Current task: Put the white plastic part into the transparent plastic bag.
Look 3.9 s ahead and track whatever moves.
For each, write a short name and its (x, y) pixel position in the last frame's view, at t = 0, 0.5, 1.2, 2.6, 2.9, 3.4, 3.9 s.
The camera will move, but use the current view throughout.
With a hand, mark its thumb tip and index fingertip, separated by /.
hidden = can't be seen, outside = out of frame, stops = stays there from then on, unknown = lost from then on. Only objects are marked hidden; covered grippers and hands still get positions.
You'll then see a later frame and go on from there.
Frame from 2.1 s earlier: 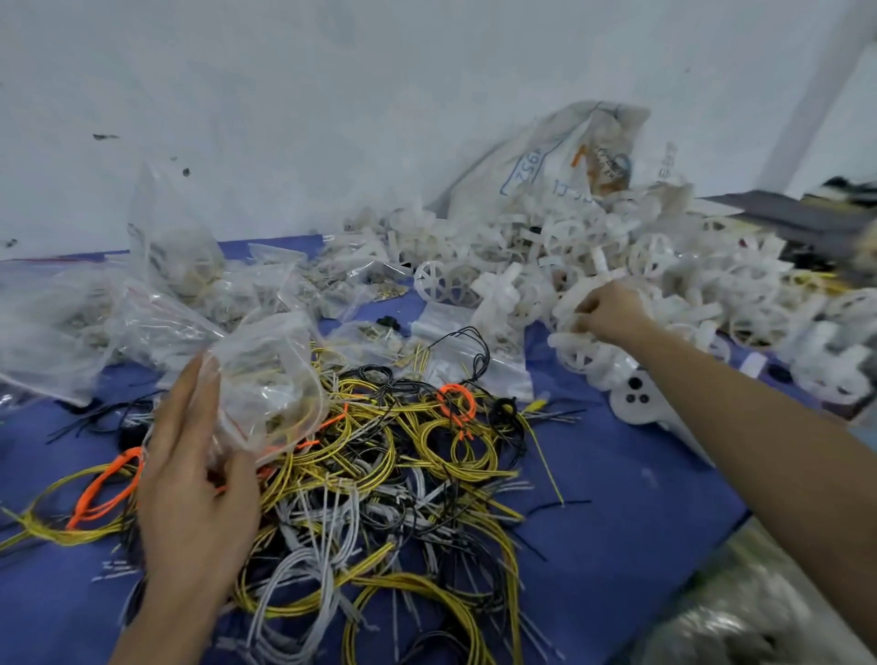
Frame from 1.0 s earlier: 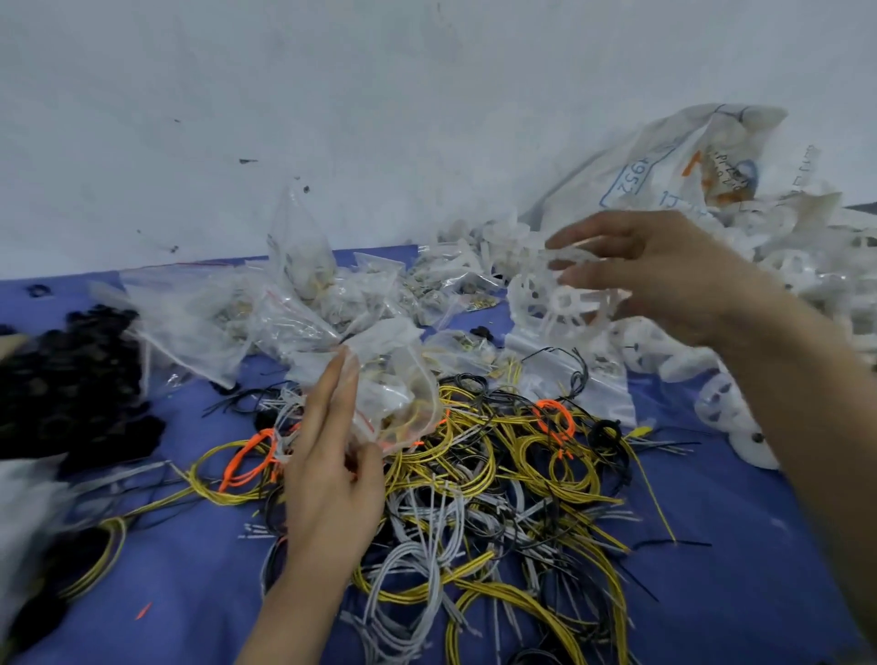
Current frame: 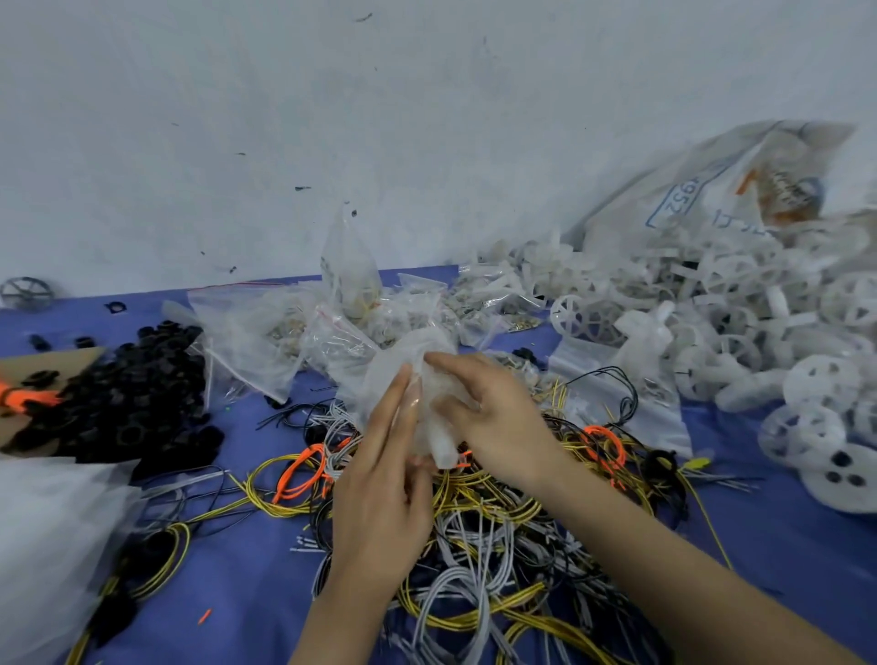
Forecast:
transparent zip bag: (404, 373) (368, 383) (342, 396) (343, 405) stops
white plastic spoked wheel: (422, 404) (379, 403) (358, 413) (356, 423) stops
coiled yellow cable: hidden hidden (453, 387) (481, 406) (472, 424) (586, 345) (529, 409)
left hand: (410, 459)/(421, 369) (374, 439)/(351, 364) (346, 431)/(271, 392) (348, 434)/(276, 384) (348, 434)/(277, 384) (340, 435)/(280, 381) (345, 438)/(284, 388)
right hand: (438, 397)/(422, 353) (387, 423)/(378, 367) (420, 421)/(397, 414) (479, 399)/(486, 410) (454, 425)/(462, 428) (588, 323)/(583, 330) (519, 390)/(520, 396)

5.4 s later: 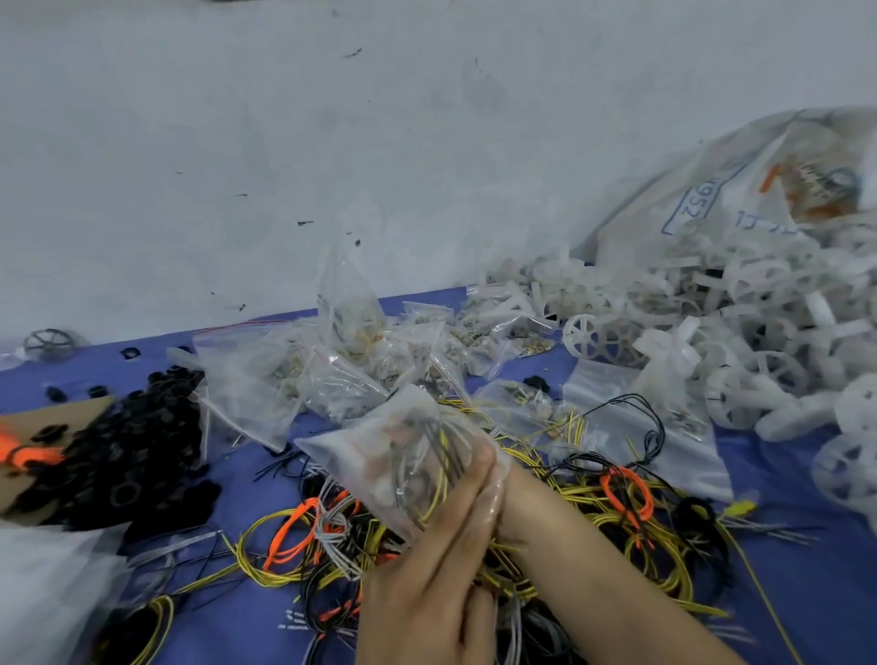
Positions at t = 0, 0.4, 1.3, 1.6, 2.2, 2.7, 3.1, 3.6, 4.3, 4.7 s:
transparent zip bag: (400, 459) (412, 443) (433, 405) (429, 385) (415, 397) (421, 398) (438, 419) (436, 422) (427, 432) (430, 428)
white plastic spoked wheel: (404, 459) (412, 443) (434, 425) (430, 411) (419, 418) (422, 419) hidden hidden hidden hidden
coiled yellow cable: (436, 466) (412, 440) (437, 416) (423, 402) (416, 412) (419, 413) (430, 433) stops
left hand: (466, 575)/(516, 477) (439, 559)/(491, 470) (411, 449)/(420, 446) (353, 352)/(369, 355) (318, 376)/(323, 381) (331, 375)/(338, 384) (408, 384)/(411, 392) (411, 394)/(422, 395) (415, 397)/(421, 394) (413, 402)/(420, 400)
right hand: (446, 440)/(494, 390) (433, 430)/(427, 424) (471, 396)/(461, 423) (506, 361)/(472, 354) (499, 357)/(488, 335) (511, 353)/(511, 354) (420, 398)/(413, 384) (412, 397)/(418, 398) (416, 399)/(420, 406) (425, 400)/(427, 405)

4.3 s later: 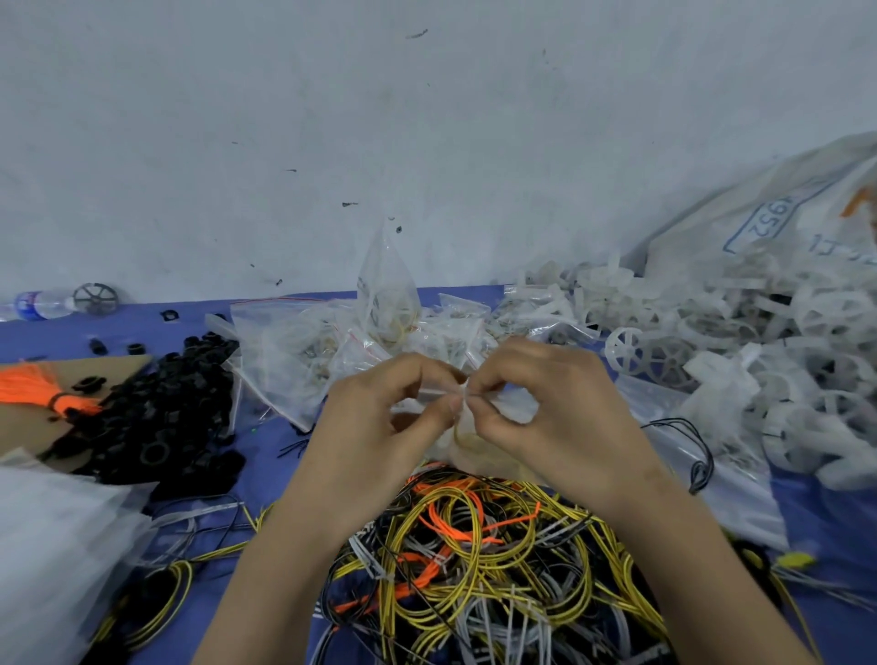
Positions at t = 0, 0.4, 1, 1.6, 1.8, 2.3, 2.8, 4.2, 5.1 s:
coiled yellow cable: (473, 446) (478, 443) (491, 443) (484, 441) (474, 440) (478, 445) (473, 444) (480, 450) (480, 449)
left hand: (462, 397)/(470, 394) (459, 401)/(468, 401) (457, 399)/(462, 406) (455, 391)/(456, 397) (451, 397)/(455, 403) (471, 413)/(462, 407) (451, 404)/(444, 415) (472, 402)/(470, 402) (475, 413)/(466, 414)
right hand: (466, 399)/(467, 407) (472, 401)/(474, 407) (485, 406)/(495, 412) (494, 410)/(496, 413) (477, 419)/(481, 414) (476, 415)/(478, 421) (489, 418)/(487, 422) (463, 417)/(473, 419) (469, 423)/(477, 421)

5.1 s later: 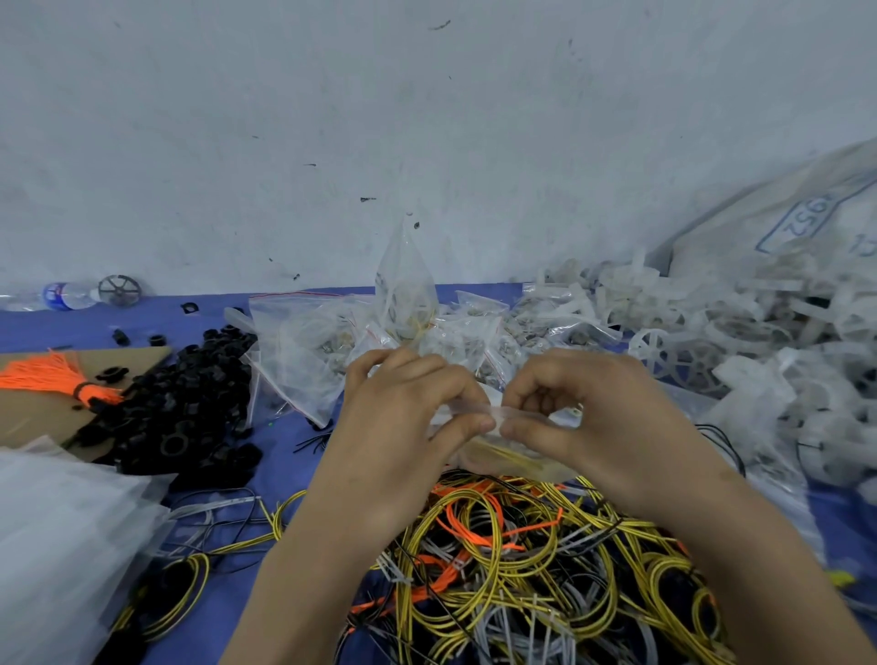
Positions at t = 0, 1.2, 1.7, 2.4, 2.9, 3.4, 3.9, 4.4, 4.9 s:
transparent zip bag: (504, 446) (484, 441) (495, 448) (500, 441) (499, 447) (513, 436) (506, 438) (497, 440) (492, 441)
coiled yellow cable: (504, 452) hidden (505, 458) hidden hidden (499, 448) (495, 452) (490, 448) (485, 444)
left hand: (499, 415)/(490, 416) (490, 422)/(486, 430) (500, 421)/(491, 425) (497, 431)/(488, 441) (504, 421)/(493, 435) (493, 400)/(487, 420) (492, 405)/(491, 423) (490, 402)/(486, 413) (491, 392)/(483, 406)
right hand: (493, 425)/(502, 424) (486, 433)/(487, 435) (494, 427)/(500, 429) (497, 432)/(502, 436) (491, 423)/(491, 430) (536, 401)/(532, 390) (530, 423)/(518, 424) (512, 442)/(488, 426) (496, 452)/(534, 477)

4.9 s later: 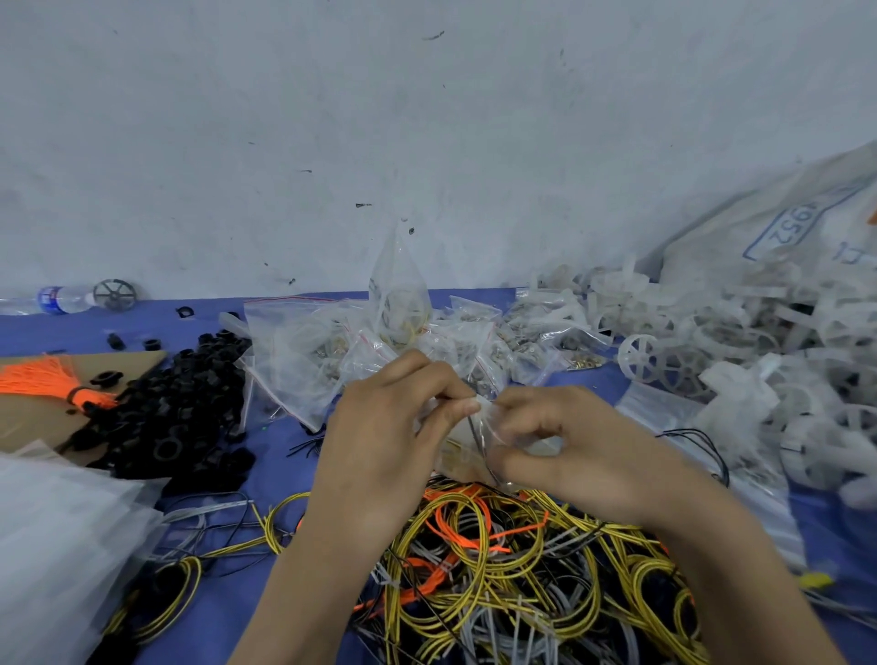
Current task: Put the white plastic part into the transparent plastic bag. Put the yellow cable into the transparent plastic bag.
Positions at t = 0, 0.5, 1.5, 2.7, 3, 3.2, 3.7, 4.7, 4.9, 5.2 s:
transparent zip bag: (477, 446) (469, 429) (486, 445) (493, 435) (471, 420) (557, 375) (499, 166) (452, 302) stops
white plastic spoked wheel: hidden hidden hidden hidden hidden (556, 371) (476, 180) hidden hidden hidden
coiled yellow cable: (470, 449) (465, 445) (480, 459) hidden hidden (530, 363) (488, 155) hidden hidden hidden
second transparent zip bag: hidden hidden hidden hidden outside outside outside outside outside (288, 427)
left hand: (476, 398)/(468, 412) (446, 391)/(449, 401) (482, 415)/(488, 423) (478, 418)/(454, 435) (446, 384)/(425, 415) (387, 352)/(378, 396) (313, 371)/(315, 408) (58, 508)/(39, 525) (31, 404)/(49, 435) (481, 527)/(507, 496)
right hand: (481, 456)/(517, 481) (493, 406)/(484, 396) (490, 419)/(487, 419) (506, 452)/(512, 416) (474, 415)/(467, 439) (578, 321)/(582, 366) (558, 179)/(587, 174) (434, 459)/(428, 418) (425, 430)/(418, 402) (427, 350)/(438, 285)

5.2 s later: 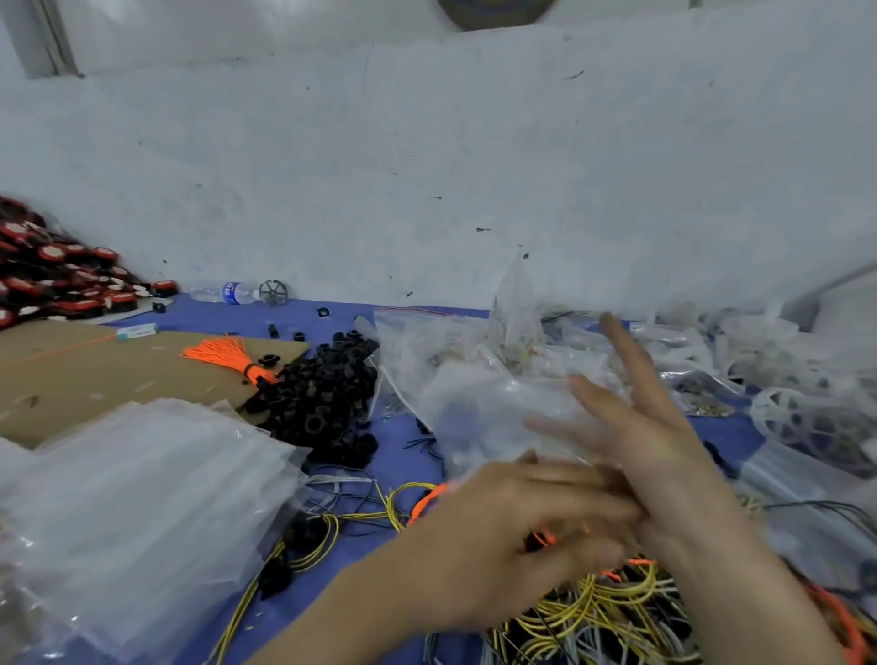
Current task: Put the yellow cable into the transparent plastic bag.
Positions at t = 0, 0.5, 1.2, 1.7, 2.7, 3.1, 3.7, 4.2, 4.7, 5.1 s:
second transparent zip bag: (500, 418) (708, 471) (661, 475) (544, 395) (504, 364) (507, 381) (564, 368) (569, 452) (501, 449) (486, 428)
black plastic ring: hidden hidden hidden (482, 388) (512, 424) (537, 425) (607, 411) (602, 435) (490, 464) (484, 465)
small bag of metal hardware: hidden hidden hidden hidden hidden hidden hidden hidden (595, 391) (585, 362)
left hand: (615, 539)/(638, 518) (364, 442)/(373, 441) (556, 425)/(577, 447) (526, 364)/(554, 371) (516, 387)/(529, 394) (516, 380)/(556, 386) (547, 413)/(561, 423) (565, 405)/(600, 359) (478, 390)/(493, 396) (484, 383)/(511, 369)
right hand: (567, 374)/(581, 318) (750, 340)/(712, 367) (768, 355)/(716, 418) (587, 381)/(584, 381) (529, 458)/(505, 446) (519, 428)/(529, 428) (547, 404)/(532, 416) (568, 404)/(577, 427) (619, 410)/(607, 421) (617, 364)/(612, 360)

